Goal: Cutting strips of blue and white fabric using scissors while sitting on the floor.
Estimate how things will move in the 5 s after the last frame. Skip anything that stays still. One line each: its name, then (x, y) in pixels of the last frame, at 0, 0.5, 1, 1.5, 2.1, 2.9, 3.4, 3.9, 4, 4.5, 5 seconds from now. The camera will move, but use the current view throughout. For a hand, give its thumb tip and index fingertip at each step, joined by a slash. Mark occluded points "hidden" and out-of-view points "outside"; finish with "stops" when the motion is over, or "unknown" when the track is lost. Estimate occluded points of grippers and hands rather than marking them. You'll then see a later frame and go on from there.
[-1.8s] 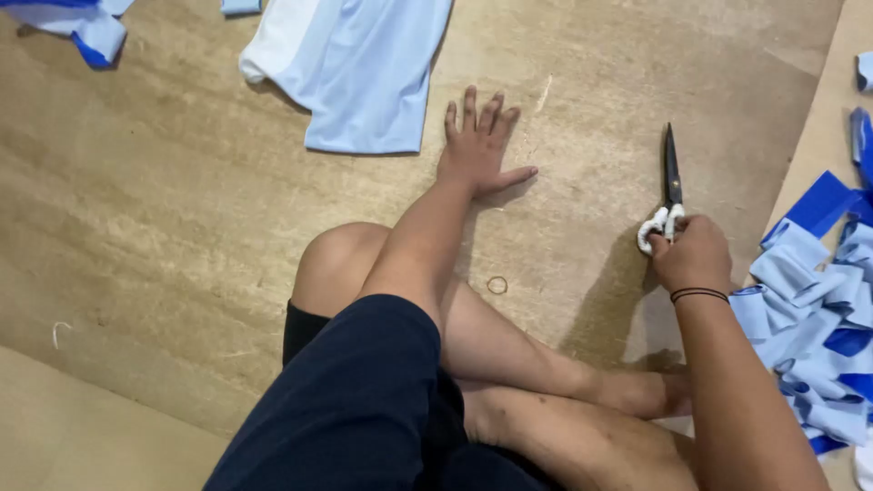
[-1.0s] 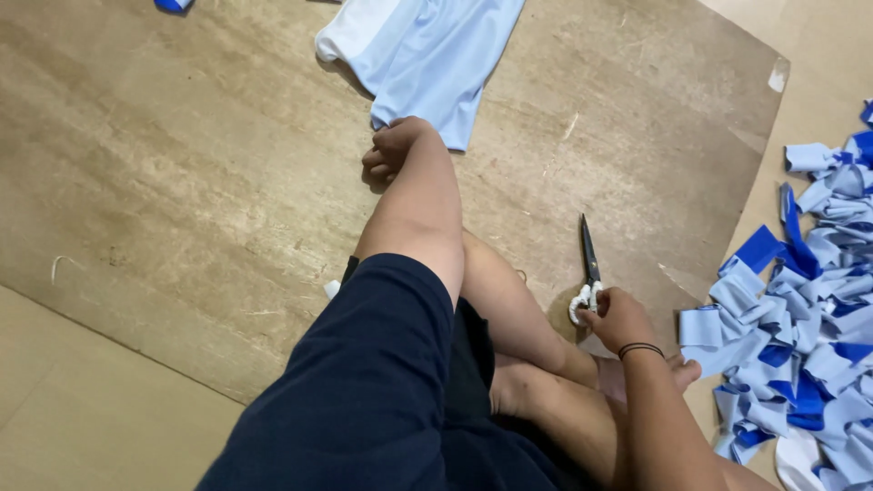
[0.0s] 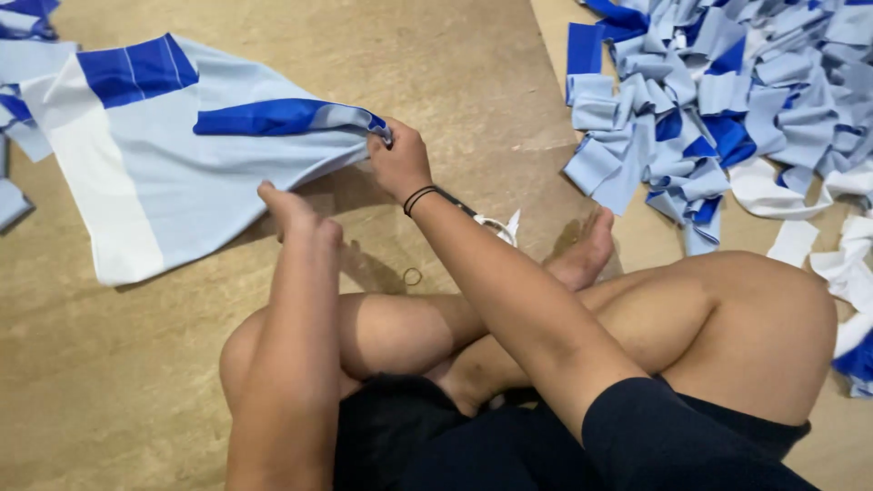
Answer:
blue and white fabric panel: (191, 157) (419, 132) (415, 211) (385, 106) (321, 12) (361, 117) (365, 116) (368, 112) (368, 112) (365, 114) (361, 115)
left hand: (256, 170)/(257, 211) (88, 200)/(117, 152) outside outside (14, 149)/outside (225, 231)/(224, 238) (241, 236)/(235, 242) (244, 239)/(237, 244) (243, 240)/(236, 245) (241, 243)/(234, 249) (240, 244)/(232, 253)
right hand: (371, 134)/(372, 133) (621, 40)/(605, 30) unknown

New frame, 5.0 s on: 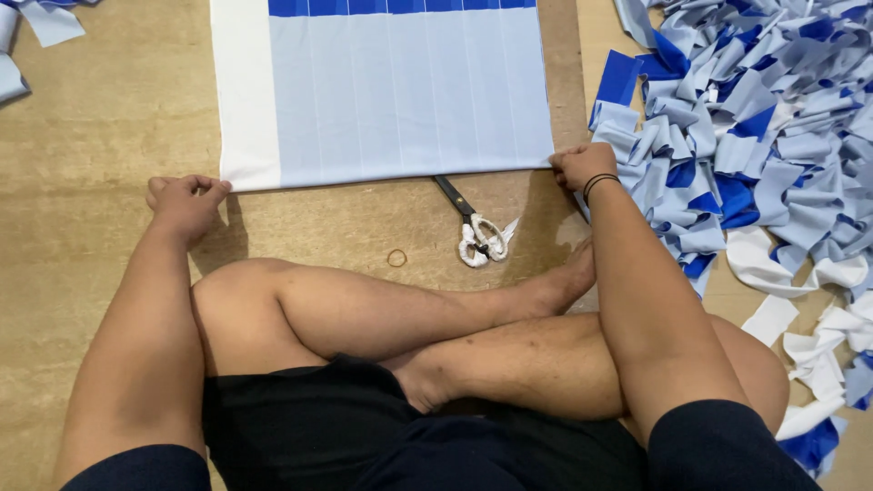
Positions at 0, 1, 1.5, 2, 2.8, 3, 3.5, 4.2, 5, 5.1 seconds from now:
blue and white fabric panel: (382, 82) (385, 71) (354, 123) stops
white-handled scissors: (468, 215) (468, 215) (461, 206) (482, 226) (531, 234) (534, 230) (514, 218) (514, 203) (496, 160) (495, 148)
left hand: (228, 186)/(218, 194) (236, 183)/(220, 188) (317, 114)/(284, 91) (493, 85)/(469, 65) (501, 181)/(463, 96) (503, 181)/(462, 95) (502, 186)/(464, 99) (503, 187)/(466, 100) (497, 186)/(463, 96) (495, 183)/(463, 95)
right hand: (550, 157)/(556, 164) (540, 157)/(555, 162) (470, 232)/(473, 222) (496, 247)/(503, 243) (537, 278)/(540, 277) (533, 267)/(542, 272) (508, 245)/(523, 264) (508, 232)/(524, 246) (488, 188)/(507, 201) (489, 179)/(507, 193)

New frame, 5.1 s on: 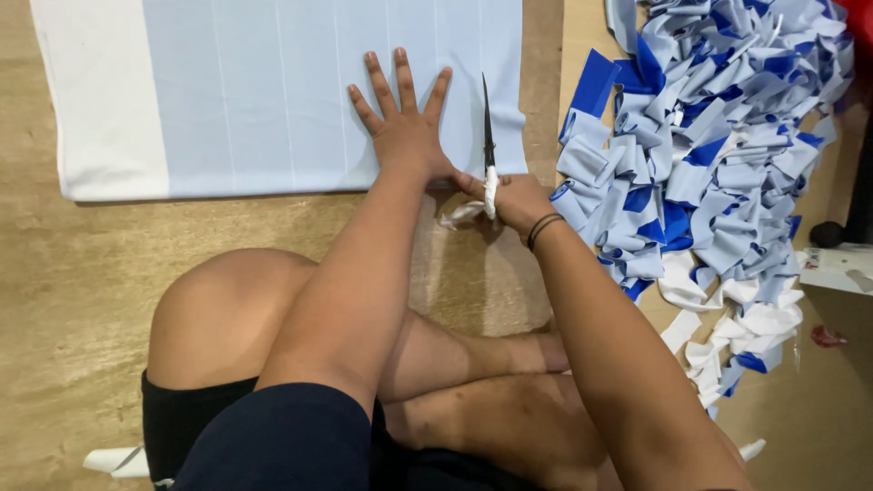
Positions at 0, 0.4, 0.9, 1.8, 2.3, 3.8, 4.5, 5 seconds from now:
blue and white fabric panel: (286, 75) (286, 75) (286, 75) (286, 75) (286, 75) (267, 9) outside (397, 155)
white-handled scissors: (490, 161) (493, 133) (487, 104) (488, 28) outside outside (581, 56) (527, 235)
two-tone blue fabric strip: hidden hidden hidden outside outside outside (620, 61) hidden
left hand: (466, 191)/(446, 65) (462, 181)/(446, 63) (462, 185)/(444, 61) (463, 191)/(444, 56) (464, 191)/(445, 57) (461, 194)/(440, 57) (465, 181)/(452, 39) (522, 127)/(445, 3)
right hand: (461, 185)/(474, 202) (465, 159)/(486, 181) (463, 118)/(480, 144) (460, 47)/(481, 78) (467, 1)/(485, 35) outside/(504, 30) (563, 41)/(560, 79) (516, 248)/(530, 255)

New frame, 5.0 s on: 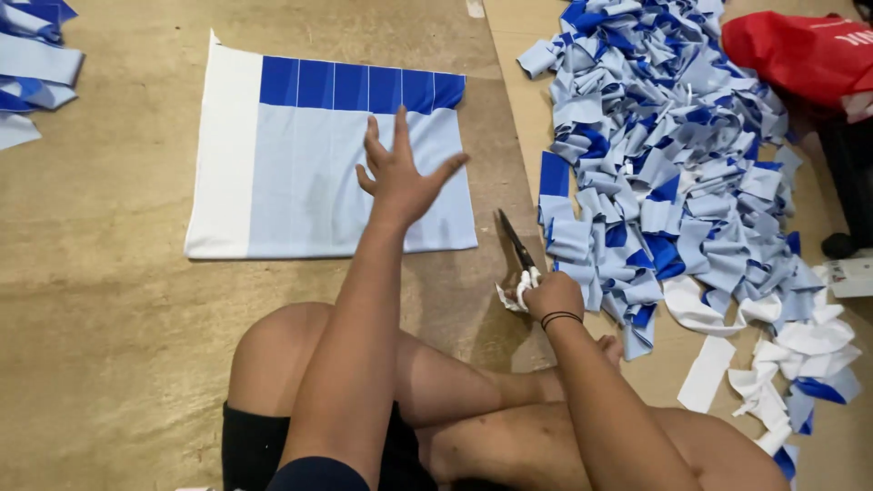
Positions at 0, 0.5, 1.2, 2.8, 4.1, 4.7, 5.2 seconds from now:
blue and white fabric panel: (331, 161) (331, 161) (340, 159) hidden (369, 168) (334, 161) (334, 161)
left hand: (468, 168)/(401, 109) (292, 166)/(244, 159) (223, 210)/(212, 215) unknown
right hand: (525, 281)/(542, 286) (535, 273)/(548, 281) (503, 233)/(521, 239) unknown

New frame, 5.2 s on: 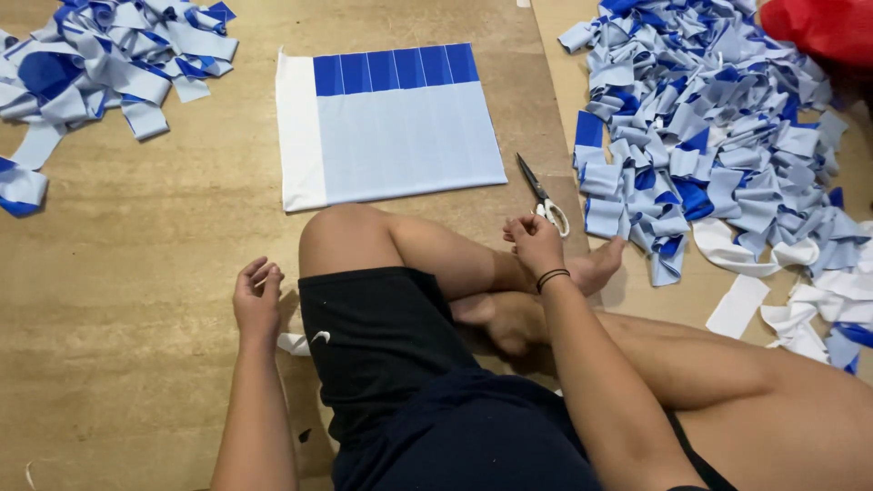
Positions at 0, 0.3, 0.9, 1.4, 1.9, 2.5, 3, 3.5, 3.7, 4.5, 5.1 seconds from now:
white-handled scissors: (542, 198) (542, 198) (542, 198) (559, 206) (547, 208) (528, 248) (498, 238) (492, 223) (491, 222) (489, 204) (484, 183)
left hand: (275, 267)/(265, 258) (227, 255)/(215, 246) (432, 157)/(412, 144) (477, 177)/(454, 156) (468, 191)/(451, 161) (473, 193)/(455, 160) (472, 194)/(453, 162) stops
right hand: (513, 218)/(512, 225) (580, 196)/(589, 196) (544, 227)/(553, 228) (550, 239)/(563, 222) (547, 240)/(563, 225) (531, 280)/(527, 278) (487, 258)/(495, 270) (479, 242)/(492, 258) (477, 241)/(493, 258) (473, 222)/(491, 241) (471, 198)/(485, 220)

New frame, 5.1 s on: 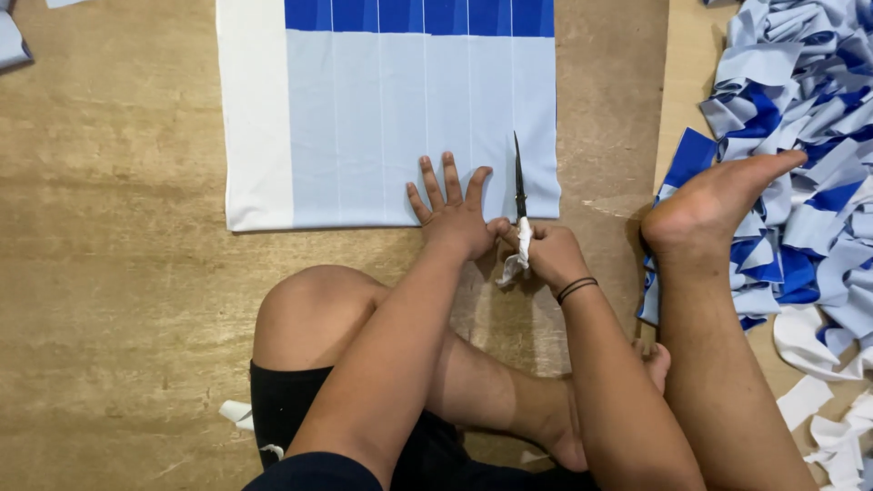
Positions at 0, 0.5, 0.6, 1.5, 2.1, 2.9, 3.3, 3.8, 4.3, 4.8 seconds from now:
white-handled scissors: (521, 210) (524, 190) (523, 192) (523, 159) (517, 127) (512, 92) (515, 78) (515, 39) (516, 19) (538, 13)
two-tone blue fabric strip: hidden hidden hidden hidden (551, 56) (551, 56) (551, 56) (551, 56) (551, 56) outside
right hand: (500, 228)/(510, 252) (499, 208)/(509, 229) (500, 208)/(510, 228) (499, 170)/(515, 197) (490, 139)/(508, 170) (478, 107)/(504, 125) (483, 91)/(506, 118) (484, 54)/(508, 89) (480, 30)/(508, 67) (511, 24)/(550, 44)

